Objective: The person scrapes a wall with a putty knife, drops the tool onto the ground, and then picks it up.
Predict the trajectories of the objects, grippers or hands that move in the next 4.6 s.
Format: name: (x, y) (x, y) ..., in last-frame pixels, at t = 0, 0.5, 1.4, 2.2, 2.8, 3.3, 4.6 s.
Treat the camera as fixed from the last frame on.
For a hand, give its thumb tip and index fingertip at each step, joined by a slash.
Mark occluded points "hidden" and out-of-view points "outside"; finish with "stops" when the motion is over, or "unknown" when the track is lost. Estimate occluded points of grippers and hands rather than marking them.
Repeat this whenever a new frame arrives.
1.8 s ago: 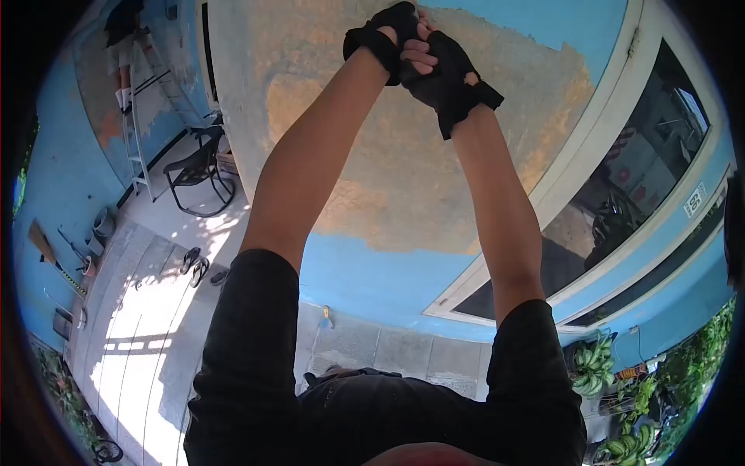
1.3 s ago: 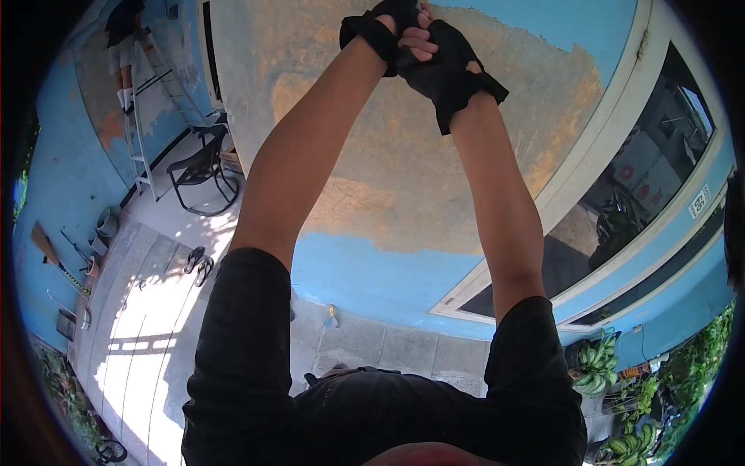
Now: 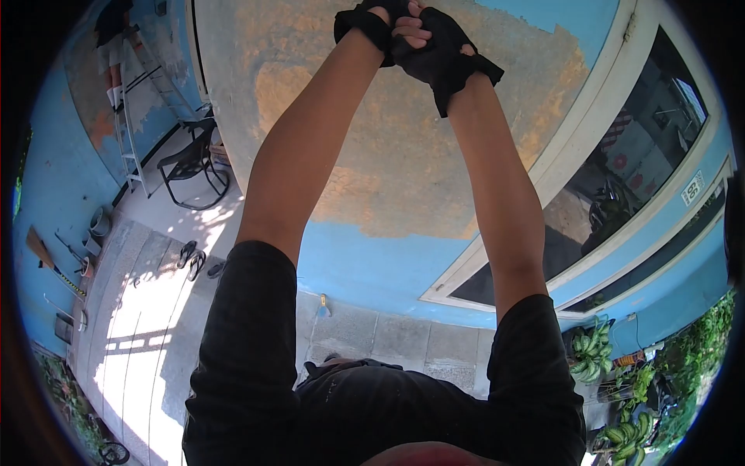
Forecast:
right hand: (410, 6)/(418, 6) outside outside outside outside outside outside

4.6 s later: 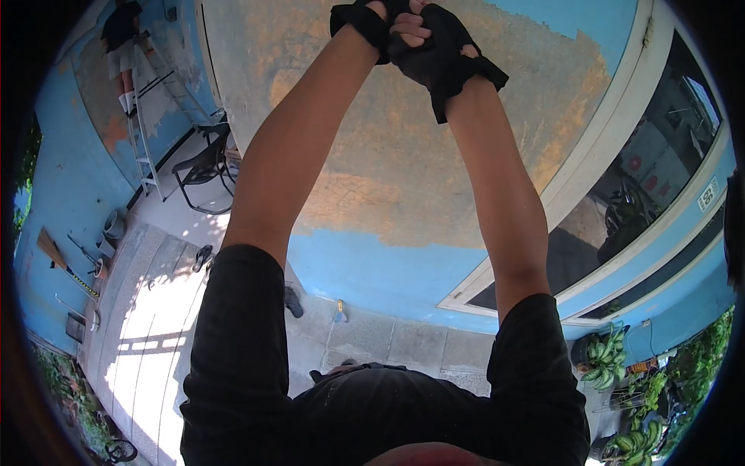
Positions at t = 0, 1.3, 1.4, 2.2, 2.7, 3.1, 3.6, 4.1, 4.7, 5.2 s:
putty knife with black handle: hidden hidden hidden (387, 19) (412, 76) (428, 115) (425, 303) (411, 350) (454, 346) (294, 435)
left hand: outside outside outside (397, 14)/(404, 38) (388, 107)/(402, 124) (376, 153)/(387, 167) (381, 293)/(403, 303) (399, 355)/(425, 355) (339, 396)/(398, 391) (253, 393)/(285, 403)
right hand: outside outside outside (395, 38)/(392, 36) outside (430, 139)/(430, 122) (414, 313)/(424, 299) (410, 369)/(421, 349) (441, 362)/(453, 345) (292, 458)/(284, 422)

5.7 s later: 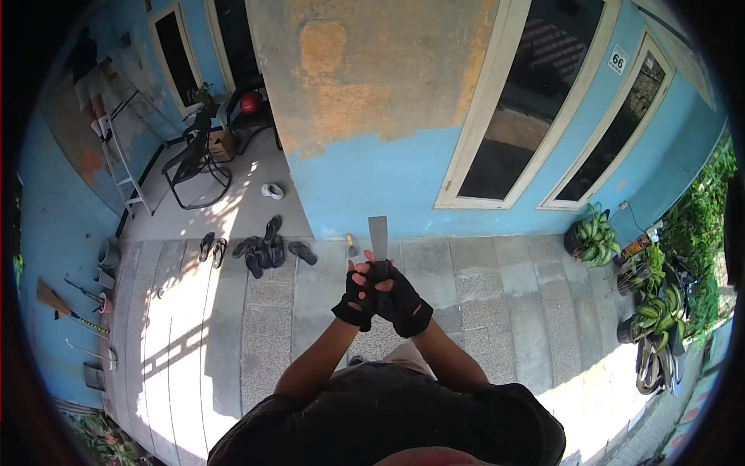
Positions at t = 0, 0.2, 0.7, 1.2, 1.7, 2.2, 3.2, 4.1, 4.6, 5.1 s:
putty knife with black handle: (380, 256) (430, 247) (499, 247) (501, 258) (476, 270) (514, 247) (506, 260) (466, 177) (474, 168) (454, 155)
left hand: (344, 262)/(376, 257) (376, 266)/(418, 261) (428, 283)/(466, 268) (437, 275)/(469, 262) (458, 277)/(490, 266) (489, 271)/(512, 260) (462, 271)/(492, 258) (421, 196)/(454, 187) (423, 173)/(449, 168) (465, 168)/(451, 156)
right hand: (380, 288)/(369, 256) (418, 275)/(413, 246) (487, 272)/(482, 241) (499, 283)/(485, 249) (489, 284)/(465, 262) (508, 264)/(500, 239) (511, 289)/(489, 255) (463, 194)/(455, 168) (464, 177)/(465, 160) (466, 168)/(449, 162)

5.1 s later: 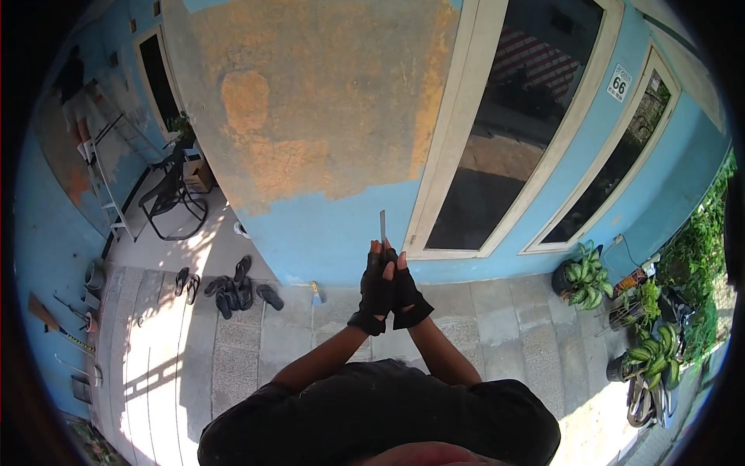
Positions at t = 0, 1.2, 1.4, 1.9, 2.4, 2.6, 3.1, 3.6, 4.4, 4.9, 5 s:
putty knife with black handle: (384, 239) (393, 186) (396, 177) (357, 159) (353, 162) (349, 164) (334, 138) (307, 22) (309, 17) (309, 14) (310, 11)
left hand: (392, 262)/(379, 242) (398, 197)/(388, 185) (401, 192)/(391, 176) (339, 125)/(343, 134) (336, 126)/(337, 135) (334, 130)/(335, 136) (275, 98)/(286, 103) (307, 13)/(322, 17) (308, 4)/(317, 8) stops
right hand: (401, 253)/(379, 246) (405, 207)/(394, 201) (397, 190)/(386, 189) (360, 171)/(356, 166) (361, 175)/(356, 170) (359, 178)/(354, 171) (341, 148)/(337, 140) (314, 28)/(315, 22) (310, 16)/(313, 14) stops

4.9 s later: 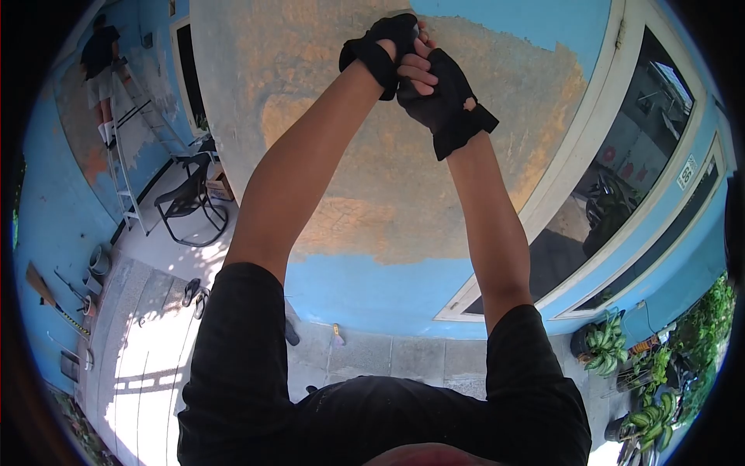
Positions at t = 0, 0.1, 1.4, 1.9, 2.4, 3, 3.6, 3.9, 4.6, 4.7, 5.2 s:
putty knife with black handle: (416, 34) (417, 30) (408, 18) (408, 17) (404, 11) (401, 13) (402, 11) (404, 31) (446, 244) (464, 245) (430, 260)
left hand: (415, 19)/(422, 30) (416, 17)/(424, 28) (414, 3)/(418, 15) outside/(413, 18) (411, 1)/(412, 17) outside/(407, 15) outside/(407, 13) (408, 25)/(413, 45) (455, 310)/(450, 279) (464, 308)/(459, 277) (431, 267)/(435, 255)
right hand: (421, 38)/(431, 37) (422, 40)/(433, 40) (410, 25)/(418, 24) (413, 20)/(421, 20) (409, 16)/(418, 18) (402, 19)/(410, 19) (401, 16)/(409, 13) (417, 52)/(411, 48) (442, 272)/(457, 245) (447, 274)/(463, 248) (432, 278)/(439, 251)

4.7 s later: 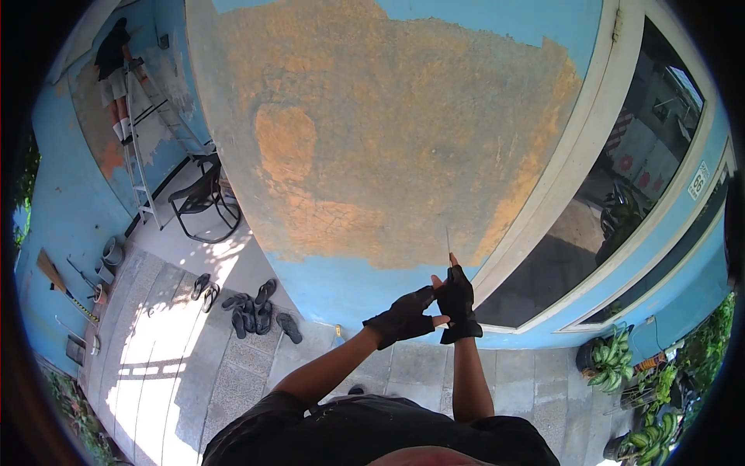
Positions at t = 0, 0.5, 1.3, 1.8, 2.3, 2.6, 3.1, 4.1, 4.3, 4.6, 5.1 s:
putty knife with black handle: (451, 253) (409, 266) (295, 251) (345, 173) (394, 51) (397, 38) (392, 36) (396, 33) stops
left hand: (444, 317)/(443, 285) (409, 273)/(416, 262) (293, 241)/(309, 246) (344, 150)/(370, 168) (396, 29)/(416, 43) (395, 17)/(414, 36) (398, 15)/(413, 33) (402, 15)/(415, 30) stops
right hand: (431, 281)/(451, 255) (410, 284)/(418, 257) (331, 257)/(332, 249) (346, 188)/(343, 192) (394, 55)/(397, 45) (404, 41)/(402, 29) (401, 45)/(400, 38) (399, 41)/(400, 33) (401, 44)/(401, 37) stops

